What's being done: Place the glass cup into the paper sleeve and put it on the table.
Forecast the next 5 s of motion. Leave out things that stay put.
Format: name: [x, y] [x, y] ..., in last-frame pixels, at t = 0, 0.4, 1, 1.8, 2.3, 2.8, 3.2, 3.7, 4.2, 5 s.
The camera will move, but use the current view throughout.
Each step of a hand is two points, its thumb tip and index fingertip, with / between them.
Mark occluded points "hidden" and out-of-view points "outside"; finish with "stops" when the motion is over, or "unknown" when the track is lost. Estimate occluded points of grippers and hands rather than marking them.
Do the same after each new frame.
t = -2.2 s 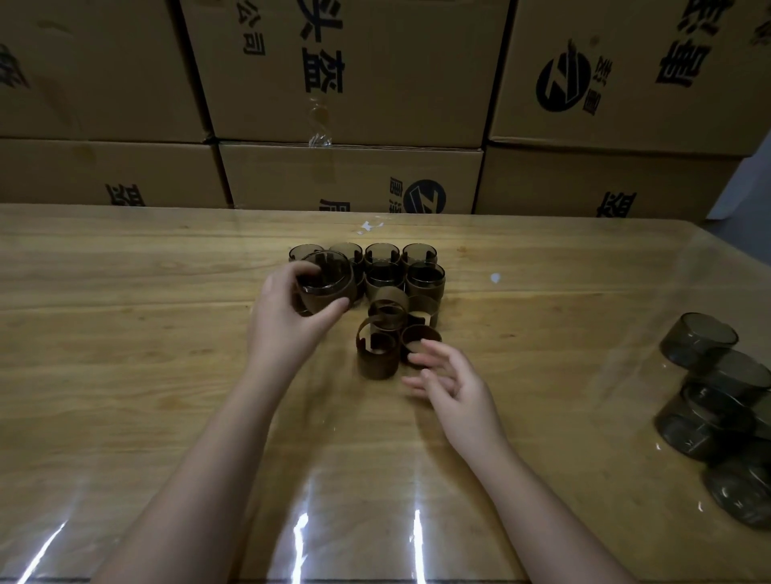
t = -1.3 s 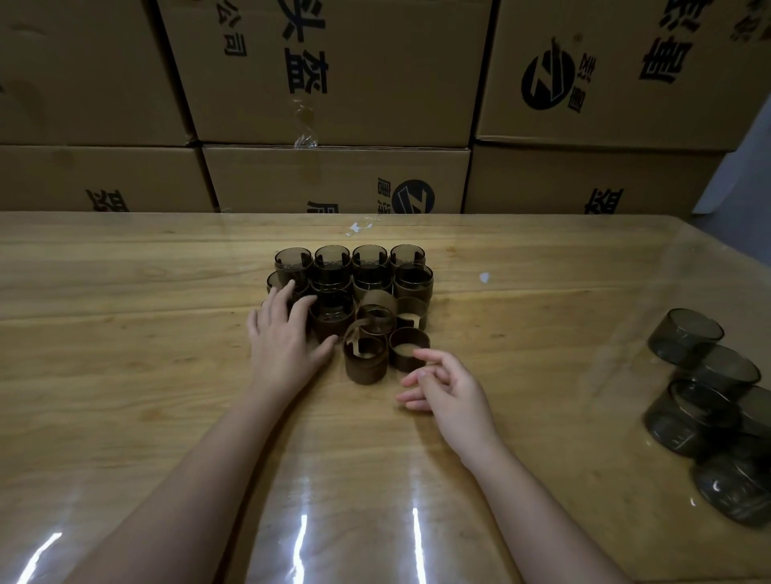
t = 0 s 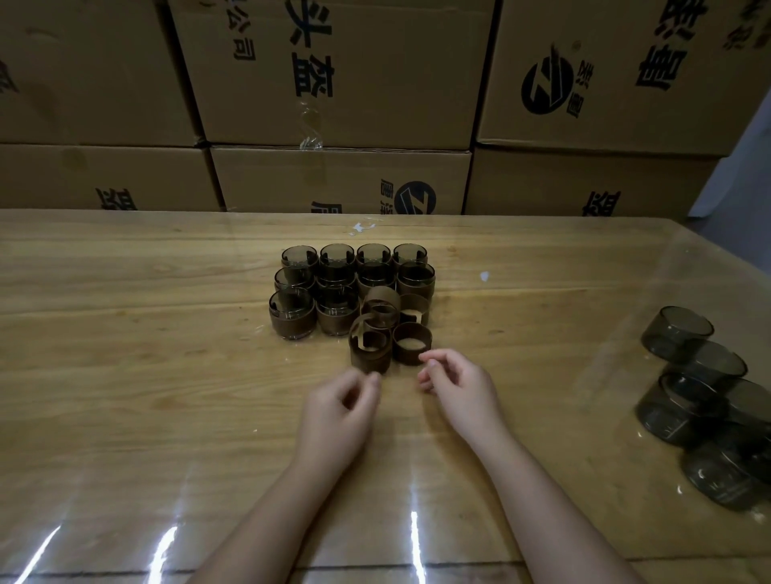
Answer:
smoky glass cup: [681, 407] [681, 407] [553, 388] [379, 363] [388, 387] [367, 349] [366, 344] [390, 369] [363, 333] [391, 374]
left hand: [379, 374]/[365, 408] [418, 413]/[400, 435] [419, 410]/[409, 423] [383, 370]/[382, 367] [383, 380]/[392, 377] [363, 365]/[366, 353] [380, 368]/[363, 341] [390, 381]/[393, 357] [374, 368]/[353, 327] [386, 381]/[389, 363]
right hand: [429, 361]/[415, 358] [574, 359]/[583, 367] [529, 333]/[528, 329] [408, 359]/[389, 343] [389, 364]/[376, 348] [386, 367]/[379, 340] [396, 361]/[397, 327] [408, 352]/[385, 332] [393, 363]/[391, 332] [407, 358]/[389, 328]

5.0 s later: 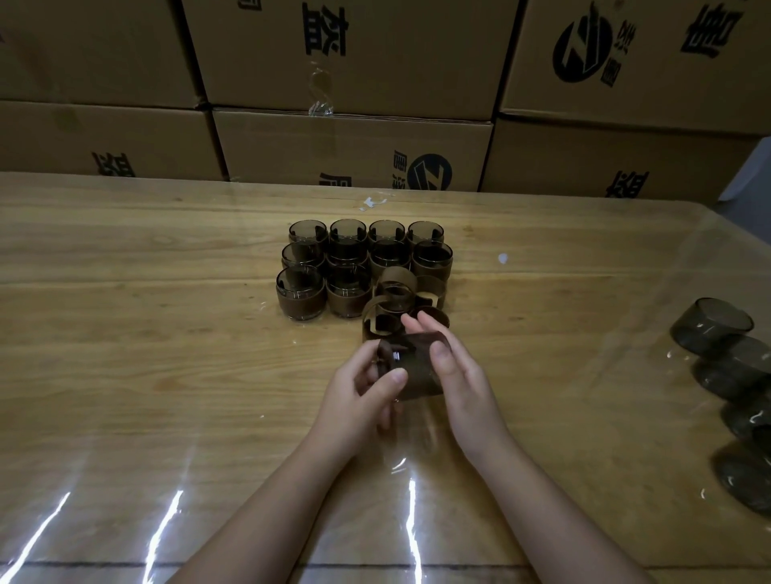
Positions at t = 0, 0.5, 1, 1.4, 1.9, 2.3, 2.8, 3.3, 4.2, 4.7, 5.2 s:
smoky glass cup: [412, 365] [376, 319] [398, 348] [404, 363] [418, 341] [402, 357] [415, 347] [405, 371] [400, 375] [413, 375] [404, 373]
left hand: [405, 371]/[406, 351] [389, 355]/[362, 315] [393, 359]/[394, 348] [385, 347]/[405, 330] [414, 365]/[394, 314] [403, 355]/[390, 314] [426, 369]/[396, 310] [427, 379]/[409, 315] [392, 348]/[410, 354] [424, 379]/[404, 335] [394, 353]/[409, 342]
right hand: [429, 348]/[407, 313] [416, 354]/[403, 318] [424, 347]/[415, 311] [408, 359]/[404, 319] [412, 346]/[431, 316] [404, 364]/[409, 326] [409, 356]/[422, 322] [426, 347]/[400, 350] [384, 391]/[394, 338] [424, 336]/[399, 348] [397, 371]/[395, 331]

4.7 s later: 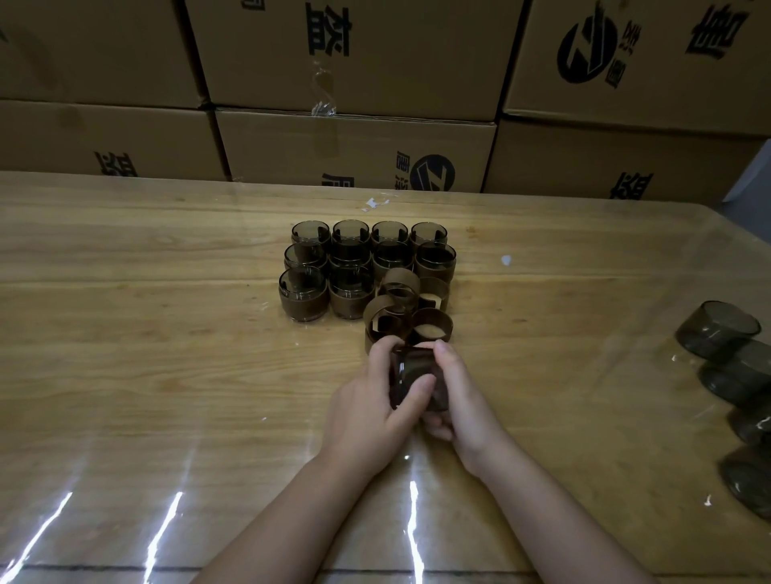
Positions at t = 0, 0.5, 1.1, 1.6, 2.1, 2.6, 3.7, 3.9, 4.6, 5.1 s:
smoky glass cup: [417, 378] [408, 376] [413, 380] [400, 356] [385, 352] [389, 357] [391, 357] [400, 362] stops
brown paper sleeve: [430, 326] [430, 326] [430, 326] [430, 326] [442, 334] [442, 333] [415, 352] [417, 355] [416, 358] [410, 359]
left hand: [428, 382]/[407, 337] [398, 356]/[413, 345] [408, 370]/[409, 349] [409, 365]/[387, 327] [415, 382]/[371, 305] [424, 385]/[380, 322] [406, 370]/[404, 324] [392, 351]/[402, 326] [398, 360]/[401, 330] [403, 357]/[399, 328]
right hand: [428, 339]/[403, 350] [401, 374]/[399, 333] [418, 360]/[405, 349] [432, 346]/[418, 314] [426, 352]/[431, 316] [432, 355]/[429, 349] [446, 365]/[422, 363] [454, 366]/[428, 362] [428, 352]/[427, 324] [422, 354]/[409, 317]

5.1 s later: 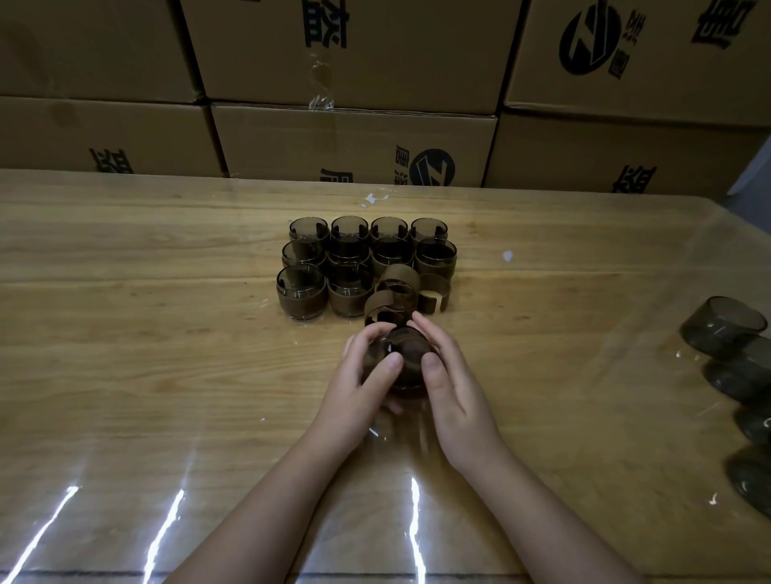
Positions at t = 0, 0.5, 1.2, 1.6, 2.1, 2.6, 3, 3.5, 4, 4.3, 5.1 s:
smoky glass cup: [404, 360] [403, 362] [403, 363] [410, 364] [410, 355] [413, 354] [412, 354] [415, 354] [411, 365] [404, 344] [404, 346]
brown paper sleeve: [410, 360] [409, 362] [409, 363] [414, 364] [410, 355] [413, 354] [412, 354] [415, 354] [411, 363] [405, 337] [405, 337]
left hand: [403, 357]/[399, 326] [408, 365]/[402, 327] [412, 366]/[404, 327] [397, 358]/[390, 336] [381, 338]/[390, 318] [387, 340]/[395, 319] [386, 339]/[400, 316] [382, 335]/[402, 319] [438, 390]/[410, 318] [385, 334]/[403, 318] [382, 352]/[391, 318]
right hand: [422, 353]/[409, 315] [438, 345]/[405, 327] [435, 340]/[409, 346] [434, 338]/[406, 335] [432, 331]/[406, 333] [441, 339]/[416, 322] [442, 337]/[421, 316] [443, 335]/[428, 313] [417, 356]/[421, 329] [423, 352]/[423, 312] [412, 363]/[419, 313]

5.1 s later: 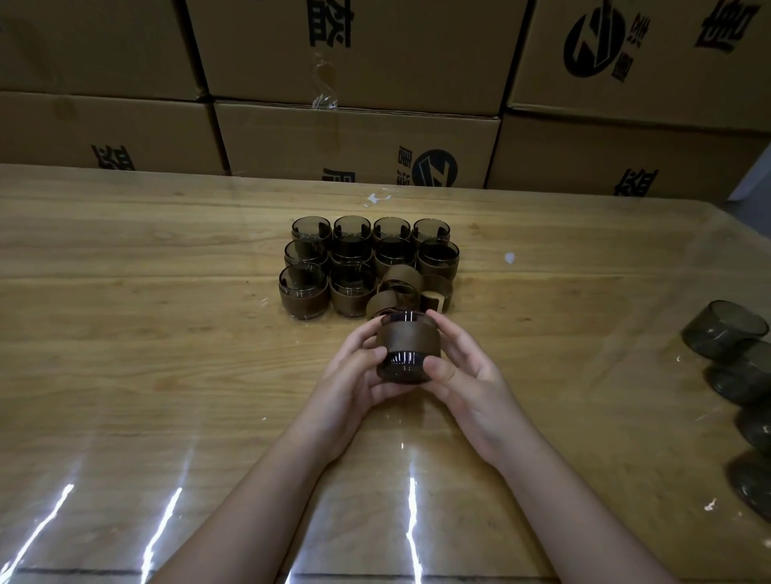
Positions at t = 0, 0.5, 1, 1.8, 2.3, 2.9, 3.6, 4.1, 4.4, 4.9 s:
smoky glass cup: [407, 347] [408, 344] [407, 343] [409, 344] [412, 340] [411, 342] [485, 332] [506, 322] [510, 320] [497, 326]
brown paper sleeve: [408, 338] [408, 343] [407, 343] [409, 342] [411, 339] [410, 346] [482, 331] [502, 322] [507, 320] [494, 327]
brown paper sleeve: [388, 338] [388, 338] [388, 338] [388, 338] [388, 338] [388, 338] [388, 338] [388, 338] [387, 354] [353, 365]
brown paper sleeve: [383, 302] [383, 302] [383, 302] [383, 302] [383, 302] [383, 302] [383, 302] [351, 326] [334, 339] [308, 359]
brown paper sleeve: [401, 283] [401, 283] [401, 283] [401, 283] [401, 283] [401, 283] [401, 283] [375, 299] [358, 309] [329, 327]
brown paper sleeve: [436, 294] [436, 294] [436, 294] [436, 294] [436, 294] [436, 294] [436, 294] [436, 299] [446, 311] [422, 348]
left hand: [385, 352]/[393, 319] [405, 366]/[392, 308] [405, 363]/[395, 312] [404, 364]/[397, 314] [400, 362]/[389, 319] [406, 368]/[385, 319] [411, 336]/[409, 299] [436, 319]/[433, 291] [439, 312]/[442, 309] [417, 370]/[420, 351]
right hand: [415, 364]/[422, 314] [427, 359]/[424, 312] [429, 356]/[427, 312] [428, 354]/[425, 315] [419, 365]/[433, 311] [412, 368]/[424, 323] [481, 323]/[494, 313] [502, 315]/[513, 308] [507, 315]/[518, 308] [499, 319]/[514, 307]

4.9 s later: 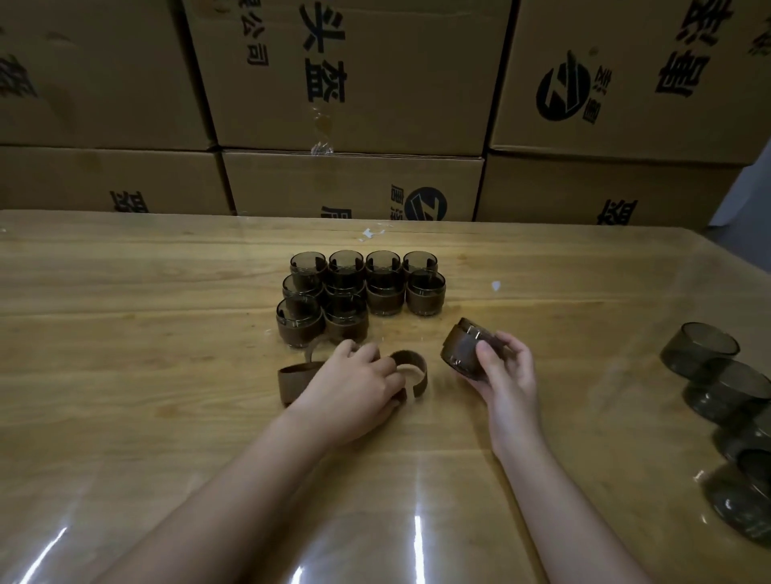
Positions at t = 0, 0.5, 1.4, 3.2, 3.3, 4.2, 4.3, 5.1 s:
smoky glass cup: [471, 349] [429, 337] [386, 317] stops
smoky glass cup: [740, 496] [740, 496] hidden hidden hidden [434, 388] [419, 376] [393, 379]
brown paper sleeve: [470, 350] [428, 341] [388, 328] stops
brown paper sleeve: [344, 390] [306, 403] stops
brown paper sleeve: [299, 383] [262, 398] stops
brown paper sleeve: [408, 372] [398, 374] [390, 374] [390, 374] [390, 374] [390, 374] [390, 374] hidden
left hand: [404, 393]/[408, 375] [414, 424]/[421, 400] [413, 423]/[420, 411] [400, 438]/[404, 429] [400, 438]/[404, 429] [436, 447]/[419, 376] [441, 433]/[407, 354] [387, 379]/[399, 407]
right hand: [480, 344]/[494, 332] [438, 334]/[455, 322] [392, 337]/[410, 301] unknown

